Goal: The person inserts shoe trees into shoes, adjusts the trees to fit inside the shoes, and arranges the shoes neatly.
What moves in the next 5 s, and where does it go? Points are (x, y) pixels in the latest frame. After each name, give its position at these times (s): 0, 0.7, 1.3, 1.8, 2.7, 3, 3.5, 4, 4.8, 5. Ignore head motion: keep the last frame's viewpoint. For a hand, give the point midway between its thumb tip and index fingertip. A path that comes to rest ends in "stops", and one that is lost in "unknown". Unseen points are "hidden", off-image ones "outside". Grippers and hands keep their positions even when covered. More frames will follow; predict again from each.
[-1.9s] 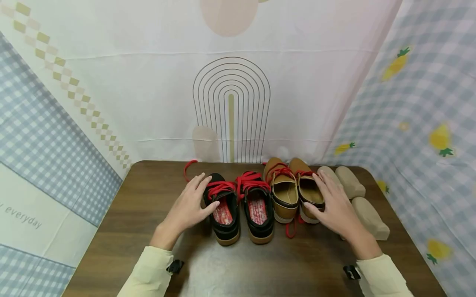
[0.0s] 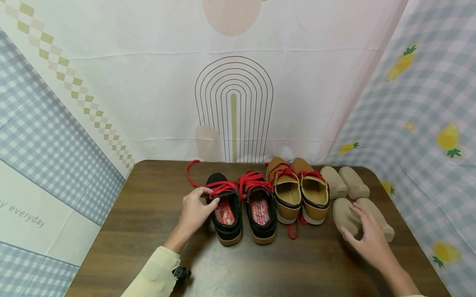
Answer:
beige shoe tree: (346, 217) (346, 217) (347, 216) (347, 217) (348, 194) (338, 189) (320, 189) (301, 193) (271, 200) (265, 201)
right hand: (346, 215) (350, 224) (352, 226) (354, 224) (355, 204) (346, 199) (332, 196) (315, 198) (286, 202) (279, 203)

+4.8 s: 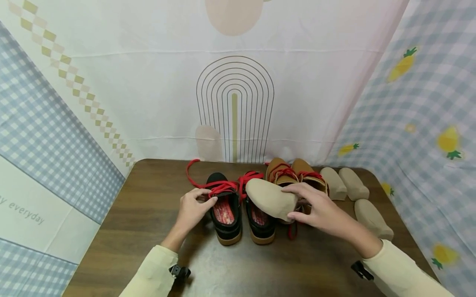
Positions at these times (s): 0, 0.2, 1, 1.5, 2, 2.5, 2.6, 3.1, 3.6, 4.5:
beige shoe tree: (271, 200) (265, 201) (249, 209) (242, 211) (235, 210) (231, 210) (231, 210) (229, 209) stops
right hand: (286, 202) (279, 203) (260, 208) (250, 208) (242, 206) (236, 205) (235, 205) (234, 208) (231, 207) (230, 205)

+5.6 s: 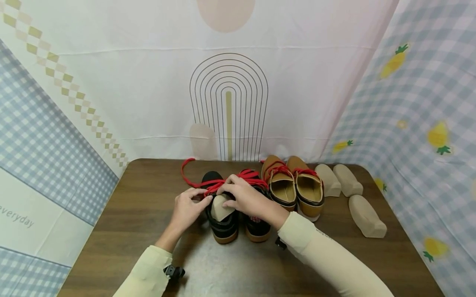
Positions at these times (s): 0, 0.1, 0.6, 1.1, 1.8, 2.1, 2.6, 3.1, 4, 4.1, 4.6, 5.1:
right hand: (222, 201) (222, 201) (221, 197) (221, 197) (221, 197) (221, 198) (221, 198) (221, 197) (220, 196) (220, 196) (226, 194) (248, 188)

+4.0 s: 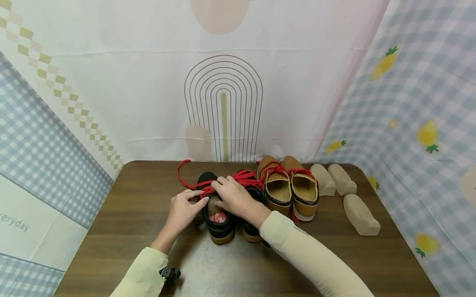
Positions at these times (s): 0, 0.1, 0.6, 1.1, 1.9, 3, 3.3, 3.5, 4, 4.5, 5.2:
left hand: (209, 195) (209, 195) (209, 194) (210, 187) (229, 184) (246, 189) stops
right hand: (216, 197) (216, 197) (223, 195) (244, 189) (285, 202) (338, 205) (356, 208) (360, 209) (363, 219) stops

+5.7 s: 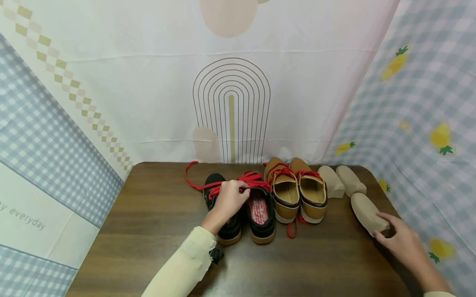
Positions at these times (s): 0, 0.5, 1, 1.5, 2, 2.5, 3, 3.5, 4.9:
beige shoe tree: (370, 214) (365, 212) (354, 206) (341, 204) (323, 201) (307, 204) (290, 209) (280, 213) (268, 210)
right hand: (376, 223) (373, 222) (362, 213) (351, 212) (334, 209) (322, 210) (305, 211) (291, 213) (277, 214)

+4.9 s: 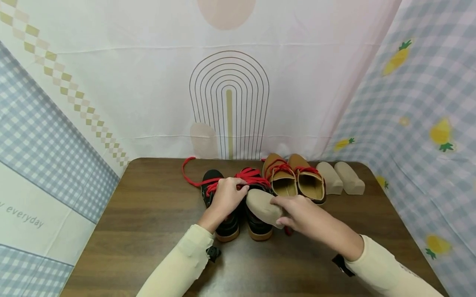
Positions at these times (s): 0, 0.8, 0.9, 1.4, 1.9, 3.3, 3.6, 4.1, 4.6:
beige shoe tree: (266, 208) (262, 206) (262, 206) (261, 205) (261, 204) (259, 197) stops
right hand: (274, 212) (271, 214) (272, 216) (267, 213) (264, 205) (258, 191) stops

